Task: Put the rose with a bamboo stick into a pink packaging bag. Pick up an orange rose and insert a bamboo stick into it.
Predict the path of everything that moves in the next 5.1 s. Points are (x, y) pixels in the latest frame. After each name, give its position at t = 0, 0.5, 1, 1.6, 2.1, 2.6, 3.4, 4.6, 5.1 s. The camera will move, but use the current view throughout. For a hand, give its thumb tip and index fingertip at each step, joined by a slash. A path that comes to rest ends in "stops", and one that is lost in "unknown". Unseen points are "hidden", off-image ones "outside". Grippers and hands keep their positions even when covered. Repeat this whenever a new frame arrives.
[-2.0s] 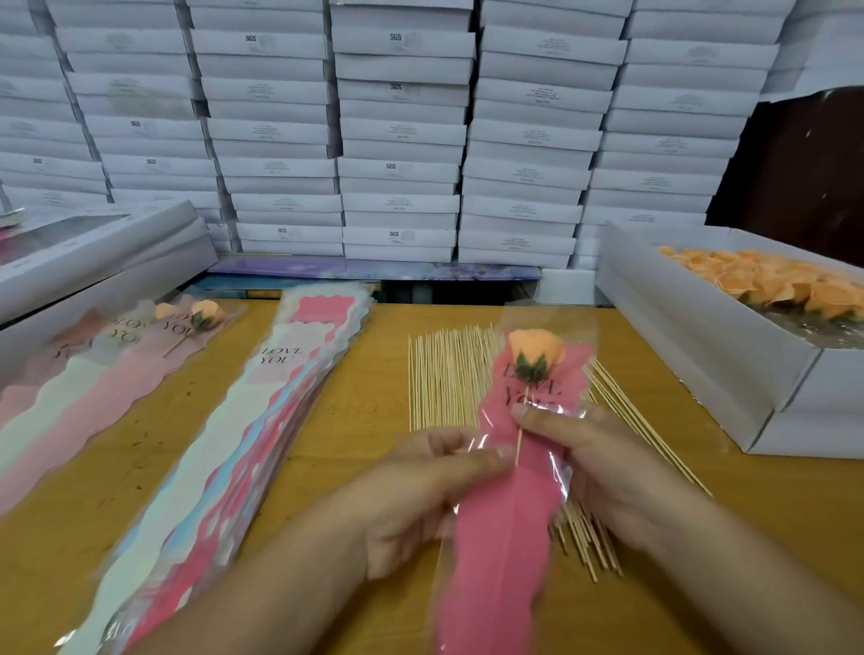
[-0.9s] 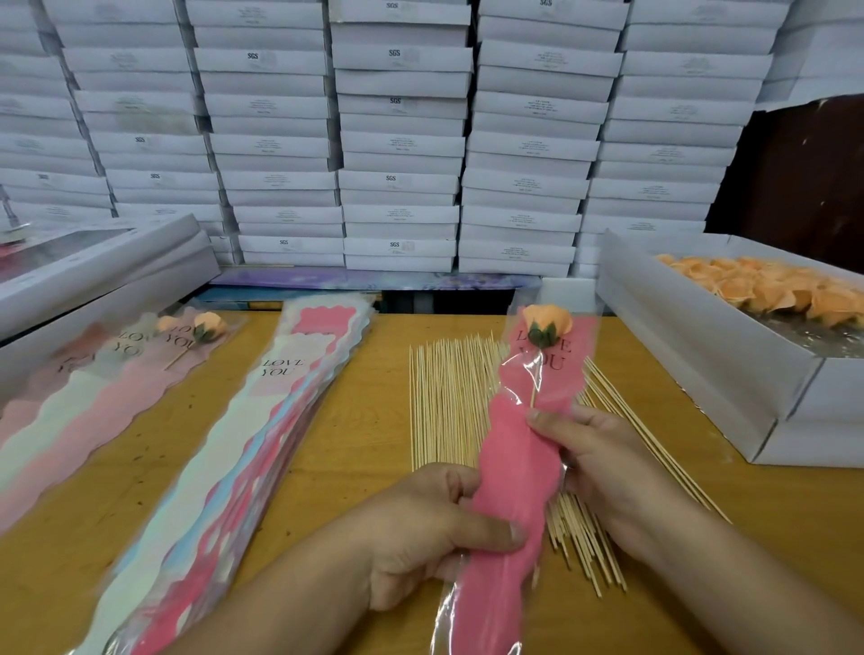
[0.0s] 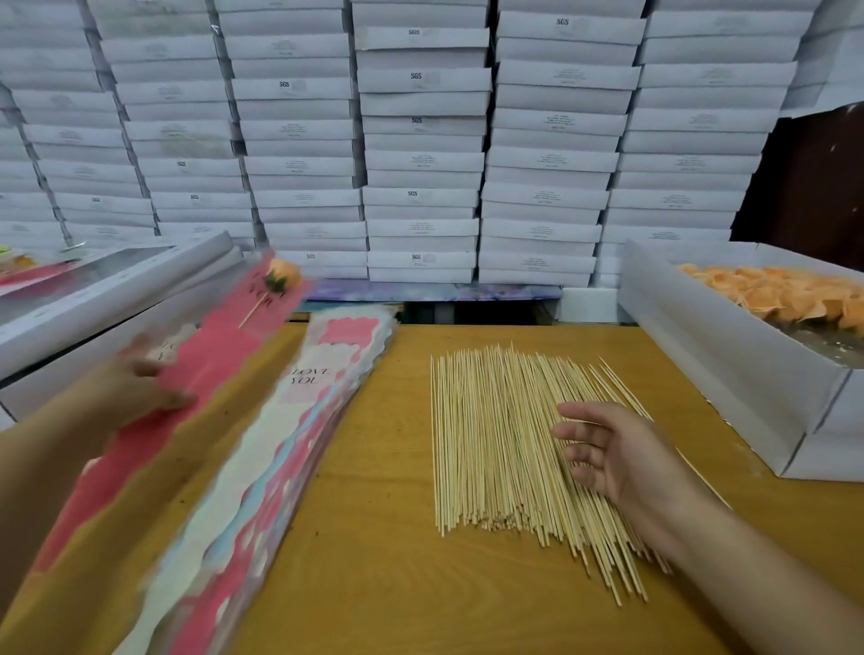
pink packaging bag with rose: (169, 398) (157, 417) (175, 384) (151, 428) stops
orange rose head: hidden hidden hidden hidden hidden hidden hidden (672, 258) (518, 415)
left hand: (188, 407)/(185, 390) (163, 449)/(134, 403) (200, 428)/(183, 411) (457, 424)/(443, 403) (447, 425)/(443, 405) (443, 421)/(446, 412) (446, 422)/(448, 414) (451, 426)/(445, 407) (513, 463)/(496, 404)
right hand: (574, 405)/(552, 407) (572, 405)/(552, 407) (573, 407)/(550, 409) (567, 426)/(549, 414) (772, 282)/(768, 241) (794, 340)/(801, 289) (728, 315)/(741, 311) (684, 249)/(684, 256) (525, 408)/(519, 415)

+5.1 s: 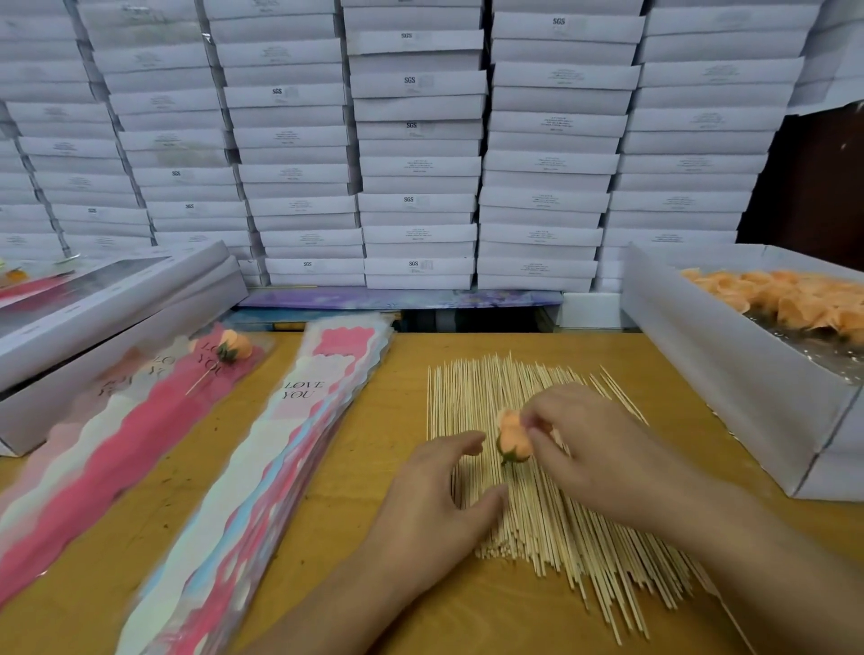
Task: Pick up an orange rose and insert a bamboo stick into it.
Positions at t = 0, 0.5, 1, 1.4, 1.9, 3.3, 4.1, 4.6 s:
orange rose head: (513, 436) (483, 458) (423, 412) (418, 410) (421, 413) (358, 388) (339, 383) (341, 383)
bamboo stick: hidden hidden hidden hidden hidden (557, 417) (544, 437) (546, 441)
left hand: (508, 486)/(491, 422) (503, 471)/(507, 465) (432, 416)/(445, 420) (428, 420)/(444, 420) (434, 423)/(441, 421) (378, 393)/(389, 390) (360, 384)/(375, 387) (359, 383)/(371, 387)
right hand: (520, 428)/(514, 436) (490, 460)/(470, 436) (538, 470)/(560, 473) (542, 484)/(591, 520) (556, 496)/(600, 517) (592, 449)/(580, 449) (606, 452)/(587, 448) (609, 454)/(588, 449)

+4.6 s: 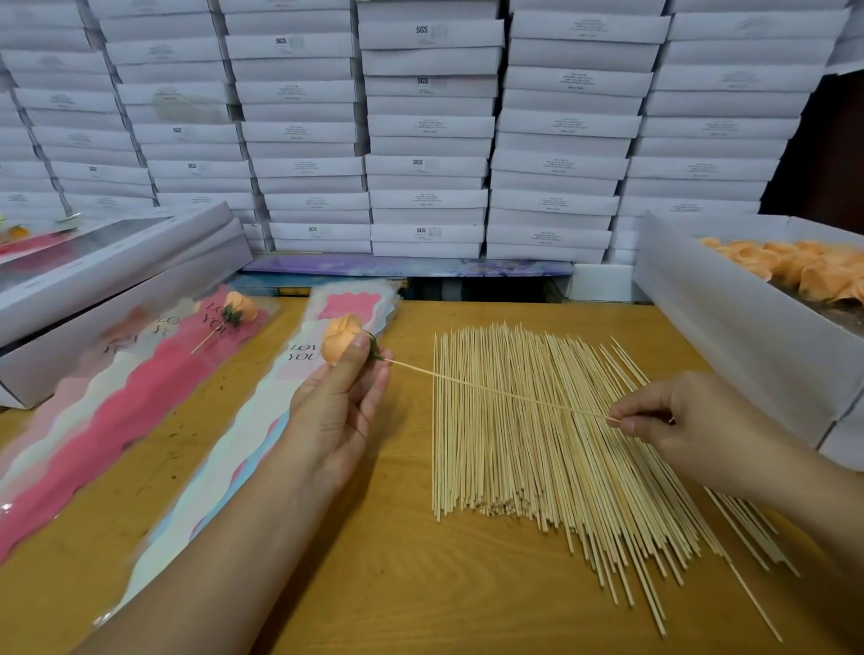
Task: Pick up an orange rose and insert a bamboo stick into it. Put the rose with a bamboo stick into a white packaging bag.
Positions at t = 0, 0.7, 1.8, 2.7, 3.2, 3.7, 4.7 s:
orange rose head: (347, 342) (349, 343) (349, 351) (359, 334) (424, 219) (495, 162) (497, 191)
bamboo stick: (553, 405) (553, 396) (551, 395) (546, 461) (557, 395) (582, 383) (580, 396)
white LOVE YOU packaging bag: (246, 435) (246, 435) (246, 435) (246, 435) (246, 435) (249, 430) (279, 455)
left hand: (366, 341)/(378, 347) (368, 345)/(377, 342) (369, 352)/(375, 351) (378, 336)/(386, 343) (330, 344)/(325, 341) (291, 392)/(250, 383) (300, 394)/(306, 361)
right hand: (618, 420)/(596, 414) (596, 412)/(598, 414) (594, 409)/(589, 412) (581, 489)/(581, 509) (607, 472)/(573, 459) (611, 455)/(567, 423) (601, 452)/(573, 432)

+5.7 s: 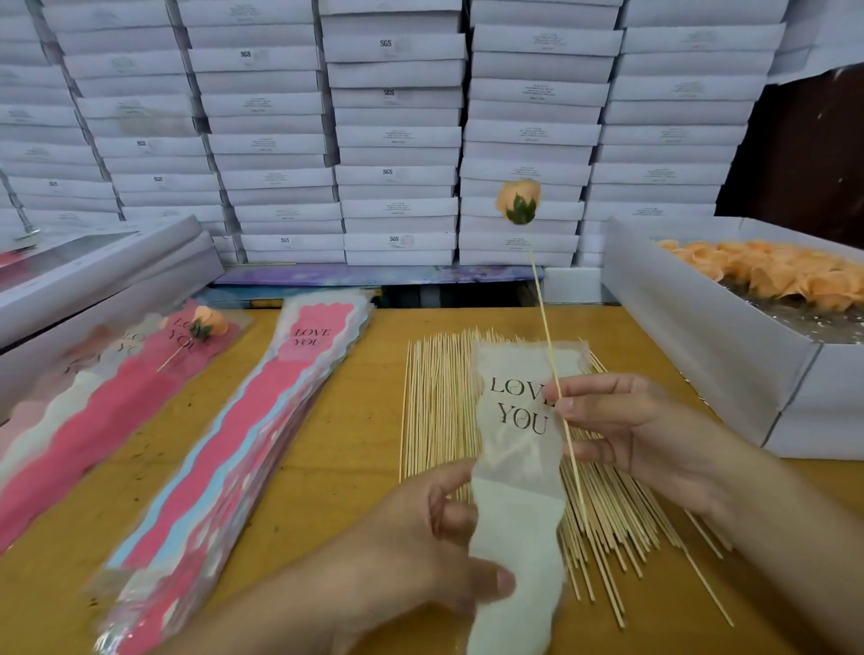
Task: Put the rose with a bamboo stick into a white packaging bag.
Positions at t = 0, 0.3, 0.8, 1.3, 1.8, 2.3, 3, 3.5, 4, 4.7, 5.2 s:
orange rose head: (518, 201) (515, 195) (423, 217) (498, 196) (477, 199) (476, 199) (565, 70) (522, 69) (501, 86) (511, 151) (529, 119)
bamboo stick: (559, 396) (563, 391) (518, 421) (543, 399) (531, 406) (533, 405) (570, 257) (515, 240) (492, 288) (492, 337) (500, 321)
white LOVE YOU packaging bag: (520, 520) (529, 530) (492, 543) (501, 558) (499, 568) (498, 569) (486, 591) (481, 589) stops
left hand: (511, 594)/(528, 484) (501, 637)/(515, 629) (468, 370)/(479, 371) (477, 406)/(485, 397) (470, 397)/(486, 398) (469, 400)/(485, 406) (500, 441)/(493, 433) (506, 443)/(493, 430) (502, 434)/(491, 426) (496, 428)/(491, 415) (500, 430)/(491, 415)
right hand: (561, 421)/(536, 402) (564, 416)/(539, 399) (529, 469)/(502, 450) (543, 431)/(525, 418) (535, 440)/(514, 427) (533, 439)/(516, 424) (565, 307)/(555, 297) (501, 295)/(496, 286) (484, 336)/(478, 327) (476, 387)/(472, 374) (490, 411)/(480, 382)

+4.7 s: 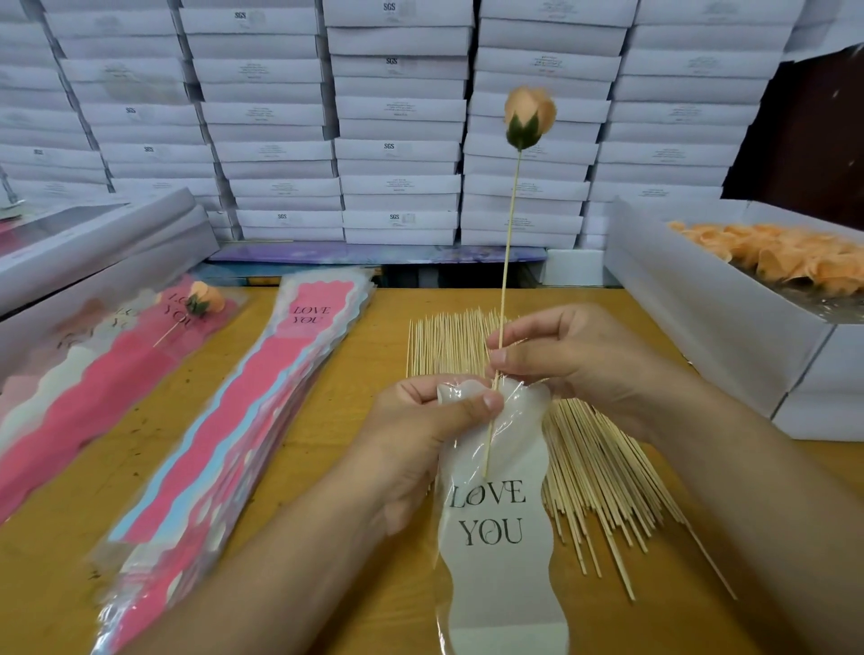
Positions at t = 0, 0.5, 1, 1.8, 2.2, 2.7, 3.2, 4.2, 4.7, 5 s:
orange rose head: (529, 116) (551, 80) (569, 93) (537, 163) (506, 190) (542, 205) (525, 243) (514, 289) (518, 327) (492, 354)
bamboo stick: (502, 313) (511, 297) (519, 304) (519, 384) (513, 426) (522, 444) (499, 458) (496, 489) (502, 511) (491, 521)
white LOVE YOU packaging bag: (497, 560) (493, 557) (496, 557) (515, 566) (499, 565) (501, 569) (491, 558) (487, 554) (492, 558) (482, 548)
left hand: (506, 405)/(500, 392) (510, 407)/(500, 392) (510, 408)/(498, 394) (538, 428)/(522, 405) (532, 421)/(517, 396) (537, 432)/(520, 402) (515, 410)/(504, 389) (510, 422)/(498, 378) (525, 431)/(501, 386) (500, 416)/(480, 375)
right hand: (485, 363)/(480, 350) (499, 387)/(489, 359) (500, 315)/(494, 334) (508, 311)/(498, 327) (488, 356)/(485, 377) (512, 307)/(506, 313) (496, 352)/(485, 367) (497, 347)/(489, 361) (510, 316)/(499, 299) (484, 335)/(464, 318)

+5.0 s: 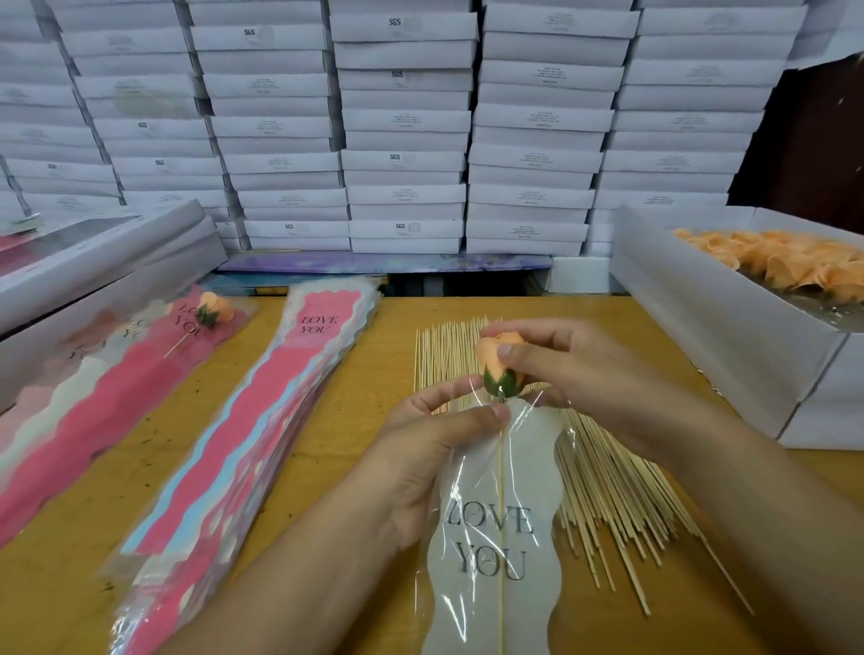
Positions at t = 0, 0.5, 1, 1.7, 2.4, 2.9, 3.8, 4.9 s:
orange rose head: (501, 365) (494, 373) (483, 381) (482, 420) (478, 448) (470, 438) (499, 322) (524, 274)
bamboo stick: (502, 533) (493, 539) (489, 542) (477, 558) (470, 570) (472, 565) (508, 442) (522, 384)
white LOVE YOU packaging bag: (494, 560) (489, 559) (487, 555) (480, 551) (476, 550) (475, 545) (510, 489) (516, 451)
left hand: (510, 427)/(489, 385) (500, 403)/(482, 389) (496, 392)/(480, 388) (490, 394)/(467, 376) (492, 405)/(467, 375) (480, 396)/(457, 367) (513, 408)/(511, 405) (536, 466)/(534, 439)
right hand: (493, 345)/(473, 329) (488, 362)/(484, 339) (498, 350)/(479, 358) (483, 340)/(473, 392) (485, 345)/(479, 416) (478, 376)/(480, 371) (491, 377)/(483, 371) (511, 365)/(510, 356)

